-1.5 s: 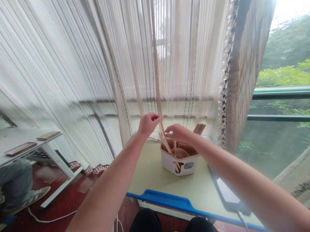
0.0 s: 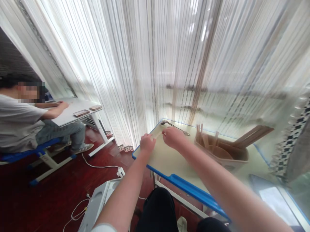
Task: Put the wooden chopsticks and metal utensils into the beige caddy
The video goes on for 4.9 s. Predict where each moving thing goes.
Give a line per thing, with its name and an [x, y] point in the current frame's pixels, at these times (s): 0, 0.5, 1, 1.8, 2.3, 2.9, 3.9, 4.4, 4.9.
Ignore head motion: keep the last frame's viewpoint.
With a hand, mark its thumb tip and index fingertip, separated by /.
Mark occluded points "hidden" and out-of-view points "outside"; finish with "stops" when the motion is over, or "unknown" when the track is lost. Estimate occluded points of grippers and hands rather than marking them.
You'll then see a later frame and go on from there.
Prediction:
light wooden chopstick: [157, 135] [159, 138] [167, 139] [167, 140] [166, 135] [192, 112] [205, 127] [202, 134] [203, 134]
left hand: [154, 138]/[153, 135] [155, 142]/[155, 143] [161, 144]/[162, 143] [162, 146]/[163, 144] [161, 146]/[162, 146] [193, 123]/[192, 122] [197, 127]/[197, 120] [195, 130]/[194, 128] [202, 132]/[200, 133]
right hand: [164, 134]/[163, 135] [166, 142]/[165, 138] [171, 139]/[169, 138] [170, 138]/[169, 139] [169, 135]/[166, 135] [197, 106]/[191, 107] [205, 112]/[203, 112] [201, 123]/[197, 123] [201, 123]/[198, 124]

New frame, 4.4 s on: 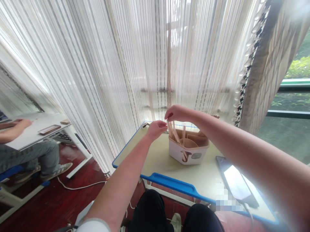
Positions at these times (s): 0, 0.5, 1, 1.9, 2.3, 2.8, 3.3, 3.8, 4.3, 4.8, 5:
left hand: [167, 128]/[166, 126] [172, 128]/[172, 129] [172, 127]/[170, 126] [175, 134]/[175, 134] [176, 133]/[175, 131] [175, 133]/[172, 131] [202, 137]/[201, 130] [234, 169]/[232, 166] [188, 165]/[187, 161] [142, 143]/[142, 143] [141, 134]/[141, 134]
right hand: [168, 121]/[165, 121] [170, 121]/[168, 122] [177, 117]/[175, 119] [176, 128]/[171, 126] [179, 128]/[175, 126] [187, 128]/[184, 128] [226, 139]/[219, 136] [266, 190]/[257, 182] [205, 175]/[201, 170] [154, 141]/[152, 137] [155, 131]/[155, 126]

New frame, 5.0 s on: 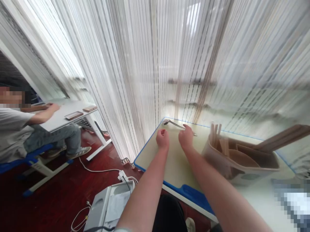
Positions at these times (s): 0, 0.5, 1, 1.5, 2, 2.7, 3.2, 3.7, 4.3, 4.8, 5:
metal slotted spoon: [178, 126] [176, 127] [177, 125] [169, 124] [165, 131] [174, 137] [175, 133] [174, 132] [175, 148] [284, 134] outside
left hand: [166, 133]/[166, 132] [166, 132]/[166, 132] [166, 133]/[167, 133] [164, 128]/[164, 129] [162, 129]/[164, 128] [170, 132]/[171, 134] [172, 133]/[173, 136] [167, 137]/[169, 131] [158, 149]/[163, 142] [258, 159]/[253, 151] [290, 153]/[284, 148]
right hand: [183, 131]/[183, 125] [181, 131]/[180, 129] [182, 130]/[181, 130] [175, 129]/[173, 129] [173, 135]/[173, 135] [180, 141]/[179, 142] [182, 138]/[182, 140] [180, 137]/[179, 138] [193, 157]/[189, 154] unknown

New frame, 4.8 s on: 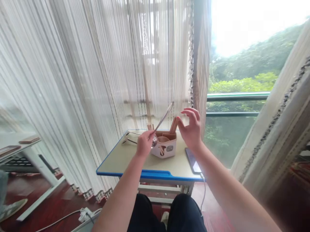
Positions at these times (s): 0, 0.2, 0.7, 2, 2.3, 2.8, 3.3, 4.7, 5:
metal slotted spoon: [161, 121] [171, 116] [174, 118] [177, 120] [175, 125] [175, 125] [174, 119] [177, 132] [176, 134]
left hand: [154, 133]/[155, 132] [164, 128]/[165, 127] [168, 126]/[169, 125] [170, 111]/[170, 115] [172, 115]/[172, 116] [179, 119]/[177, 109] [176, 116]/[176, 114] [180, 133]/[181, 132] [179, 135]/[180, 135]
right hand: [176, 118]/[177, 114] [178, 115]/[178, 111] [179, 114]/[178, 115] [186, 135]/[188, 126] [182, 136]/[180, 133] [179, 132]/[177, 131] [176, 128]/[175, 126] [192, 131]/[195, 124] [188, 132]/[191, 125]

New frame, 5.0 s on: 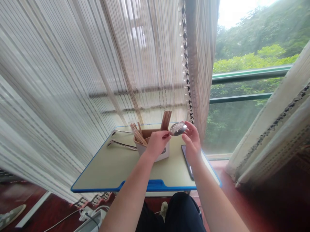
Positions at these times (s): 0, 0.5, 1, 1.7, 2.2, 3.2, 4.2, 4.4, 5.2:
metal slotted spoon: [123, 144] [123, 144] [123, 144] [113, 146] [98, 152] [148, 128] [166, 132] [169, 132] [169, 134]
left hand: [171, 137]/[173, 136] [156, 138]/[156, 131] unknown
right hand: [183, 134]/[187, 122] [187, 136]/[193, 126] [116, 159]/[112, 153] [119, 152]/[119, 150] [109, 159]/[109, 156] [150, 149]/[148, 138] [175, 152]/[173, 147] stops

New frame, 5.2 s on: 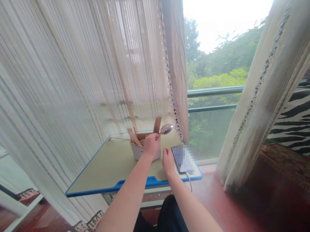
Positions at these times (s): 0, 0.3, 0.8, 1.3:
left hand: [160, 137]/[162, 137] [160, 138]/[161, 136] [118, 147]/[116, 143] [91, 146]/[92, 145]
right hand: [165, 150]/[163, 149] [165, 150]/[163, 149] [145, 157]/[145, 152] [112, 146]/[112, 144]

